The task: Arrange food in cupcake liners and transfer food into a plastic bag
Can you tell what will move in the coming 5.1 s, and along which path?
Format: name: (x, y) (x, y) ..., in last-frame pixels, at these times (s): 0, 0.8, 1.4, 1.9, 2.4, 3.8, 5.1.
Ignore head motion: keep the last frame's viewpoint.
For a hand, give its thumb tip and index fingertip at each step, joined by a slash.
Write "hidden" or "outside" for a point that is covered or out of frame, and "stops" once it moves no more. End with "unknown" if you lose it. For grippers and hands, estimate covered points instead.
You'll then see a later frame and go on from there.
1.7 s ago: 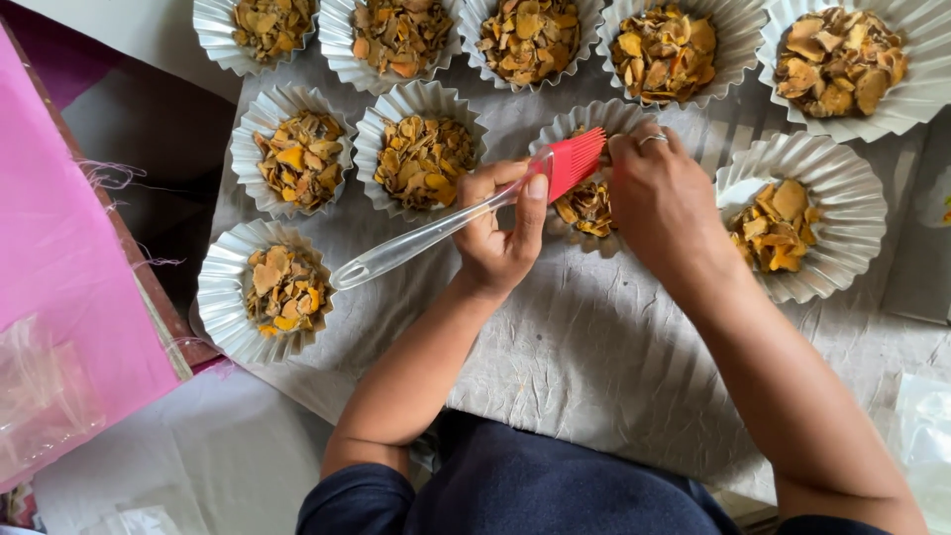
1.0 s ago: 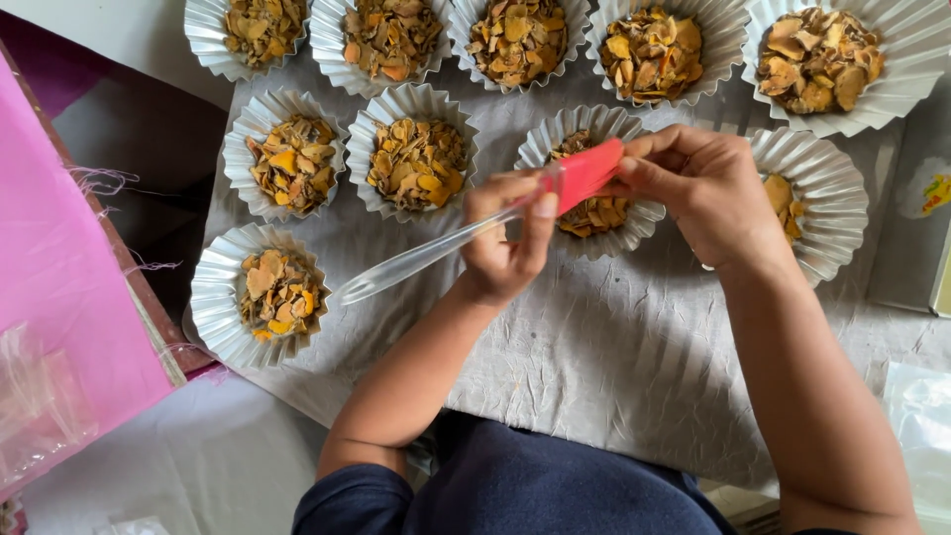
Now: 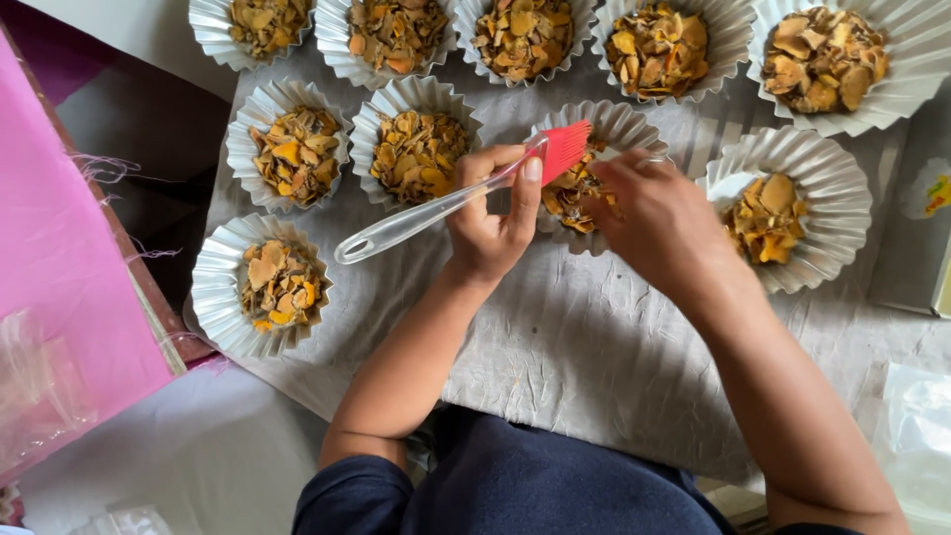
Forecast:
red silicone brush with clear handle: (475, 190) (499, 196) (489, 188) (473, 185) (479, 190) (495, 209) (495, 192)
left hand: (535, 165)/(523, 151) (557, 181)/(553, 169) (549, 173)/(536, 154) (528, 166)/(513, 143) (536, 167)/(522, 151) (549, 188)/(533, 168) (552, 182)/(539, 167)
right hand: (584, 199)/(586, 177) (615, 167)/(617, 146) (761, 218)/(765, 183) (579, 227)/(588, 142) (613, 186)/(611, 169) (818, 201)/(823, 168) (640, 146)/(642, 127)

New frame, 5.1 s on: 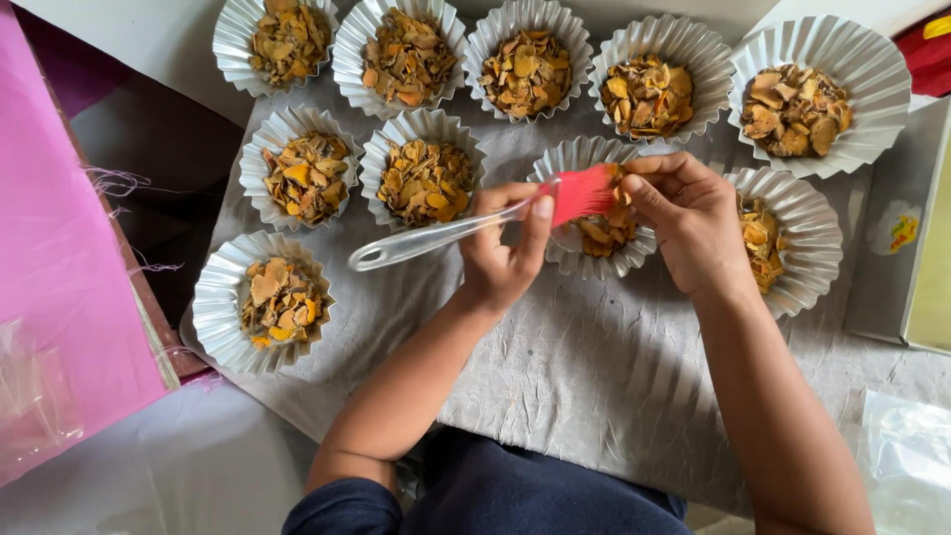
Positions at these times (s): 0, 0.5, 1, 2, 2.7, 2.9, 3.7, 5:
red silicone brush with clear handle: (498, 217) (491, 212) (491, 210) (491, 216) (525, 222) (518, 220) (490, 217) (502, 223)
pinch of dried yellow slices: (618, 181) (702, 175) hidden hidden hidden hidden hidden hidden
pinch of dried yellow slices: hidden hidden hidden (632, 189) (761, 214) hidden hidden hidden
left hand: (550, 210)/(539, 196) (544, 201)/(531, 181) (547, 201)/(534, 181) (545, 204)/(533, 191) (581, 209)/(569, 186) (571, 206)/(557, 183) (546, 193)/(531, 176) (556, 205)/(543, 187)
right hand: (630, 180)/(632, 164) (723, 172)/(723, 161) (719, 223)/(730, 195) (626, 202)/(632, 186) (766, 231)/(773, 207) (777, 203)/(770, 182) (560, 217)/(597, 199) (683, 224)/(678, 205)

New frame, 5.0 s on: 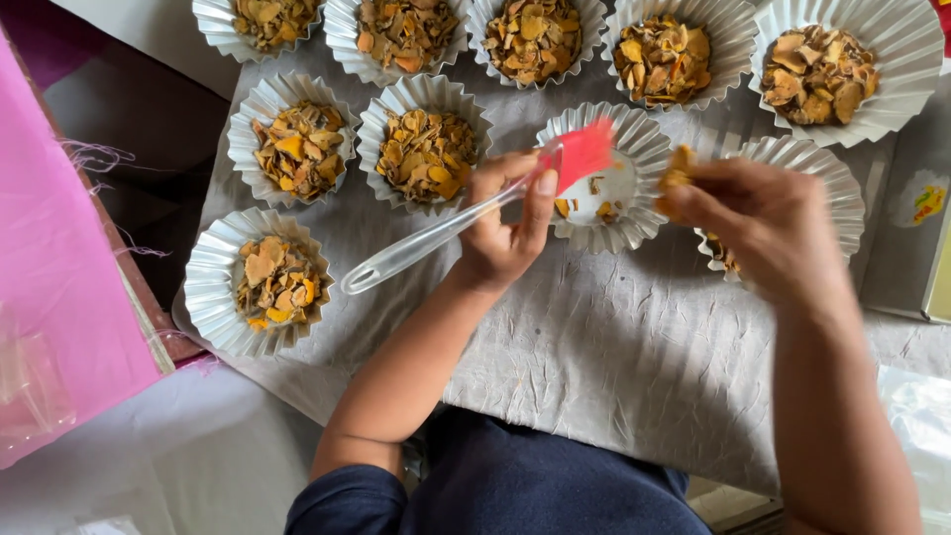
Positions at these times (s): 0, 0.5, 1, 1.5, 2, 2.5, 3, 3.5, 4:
red silicone brush with clear handle: (490, 205) (497, 192) (490, 189) (481, 178) (473, 178) (470, 176) (491, 194) (494, 188) (488, 186)
left hand: (546, 186)/(534, 167) (552, 176)/(537, 152) (548, 168)/(533, 147) (534, 162)/(519, 140) (527, 158)/(510, 138) (525, 157)/(508, 136) (543, 183)/(536, 171) (550, 179)/(537, 159) (541, 169)/(526, 146)
right hand: (679, 204)/(674, 184) (748, 203)/(755, 183) (572, 184)/(575, 182) (557, 207)/(582, 182) (541, 190)/(564, 188) (578, 188)/(585, 185) (649, 174)/(647, 165) (812, 204)/(809, 200) (580, 208)/(593, 193)

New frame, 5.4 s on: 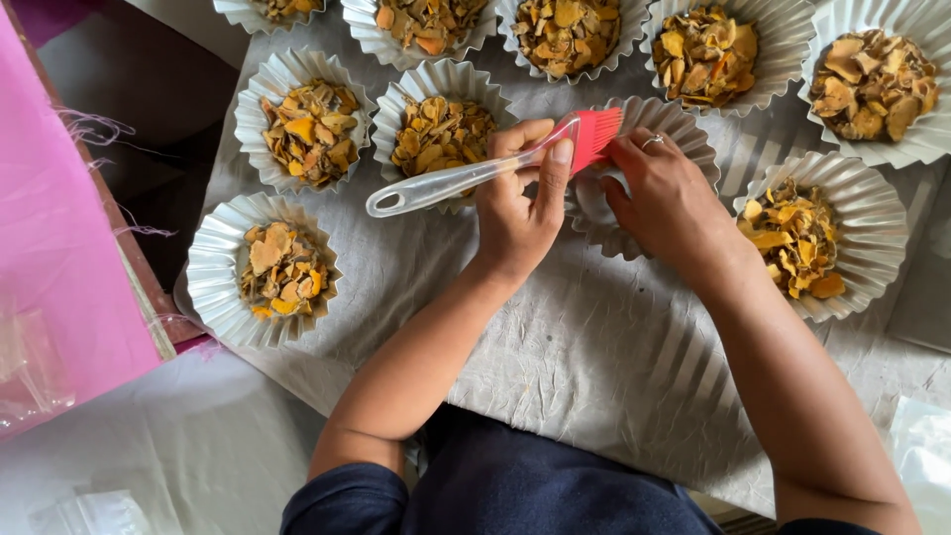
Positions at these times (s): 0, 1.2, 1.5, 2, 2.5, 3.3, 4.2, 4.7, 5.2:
red silicone brush with clear handle: (505, 163) (491, 162) (491, 161) (490, 162) (482, 162) (507, 157) (502, 156) (498, 161) (495, 160)
left hand: (566, 149)/(549, 125) (550, 144)/(532, 118) (550, 144)/(534, 119) (552, 145)/(533, 119) (545, 143)/(525, 116) (570, 150)/(558, 129) (562, 141)/(543, 120) stops
right hand: (597, 184)/(606, 159) (579, 163)/(609, 176) (579, 163)/(607, 173) (591, 179)/(605, 158) (594, 177)/(607, 162) (794, 190)/(794, 176) (586, 175)/(603, 173) (577, 180)/(608, 185) (575, 193)/(613, 196)

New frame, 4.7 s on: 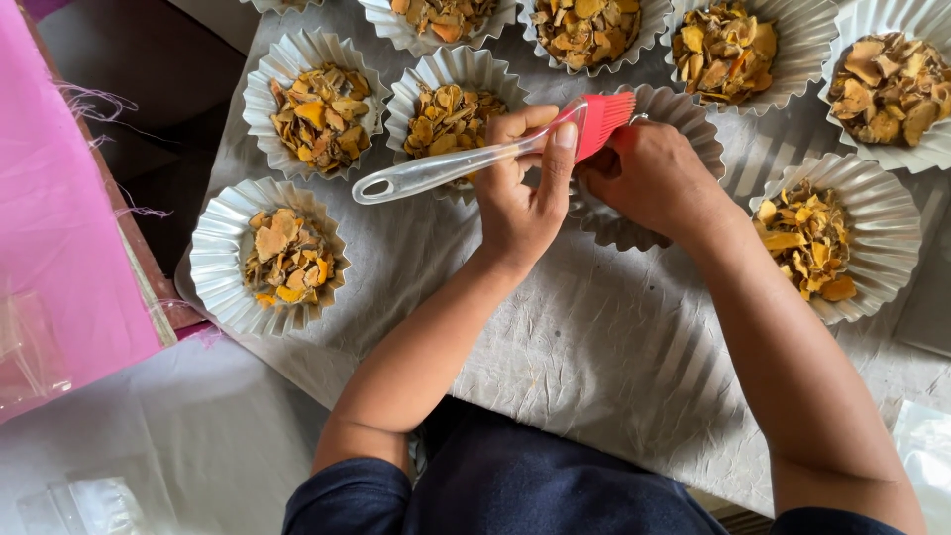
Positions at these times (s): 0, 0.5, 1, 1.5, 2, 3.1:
red silicone brush with clear handle: (505, 150) (503, 150) (541, 158) (530, 147) (518, 148) (568, 137)
left hand: (569, 132)/(551, 108) (566, 132)/(548, 108) (602, 151)/(588, 125) (584, 137)/(571, 116) (579, 133)/(561, 109) (604, 76)/(610, 55)
right hand: (582, 173)/(613, 180) (579, 187)/(617, 191) (698, 143)/(697, 136) (716, 194)/(716, 159) (585, 172)/(607, 181) (830, 314)/(852, 282)

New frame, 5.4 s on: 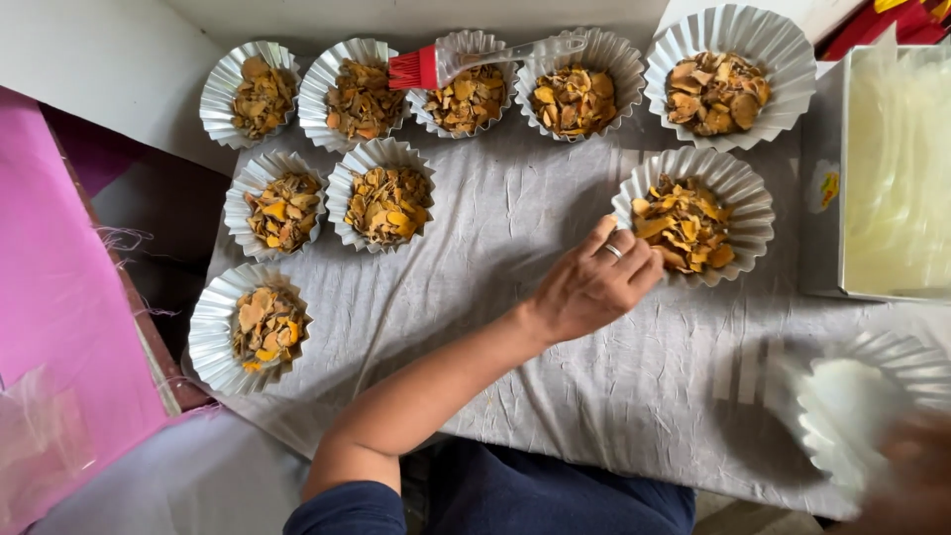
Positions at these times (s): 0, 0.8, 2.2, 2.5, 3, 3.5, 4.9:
fluted metal cup: (869, 409) (895, 414) stops
fluted metal cup with dried slices: (692, 214) (531, 194) (531, 194) (531, 194) (540, 190) (579, 196) (582, 202)
clear plastic bag: hidden (687, 213) (648, 286) (637, 283) (702, 215) (670, 207) (641, 215)
left hand: (653, 270)/(654, 257) (588, 288)/(574, 256) (612, 338)/(642, 288) (598, 295)/(621, 289) (582, 237)/(599, 221) (549, 224)/(571, 185) (625, 203)/(624, 197)
right hand: (866, 429)/(866, 418) (693, 261)/(711, 259) (581, 333)/(629, 246) (595, 321)/(635, 247) (652, 258)/(730, 158) (637, 244)/(686, 150) (600, 262)/(668, 159)

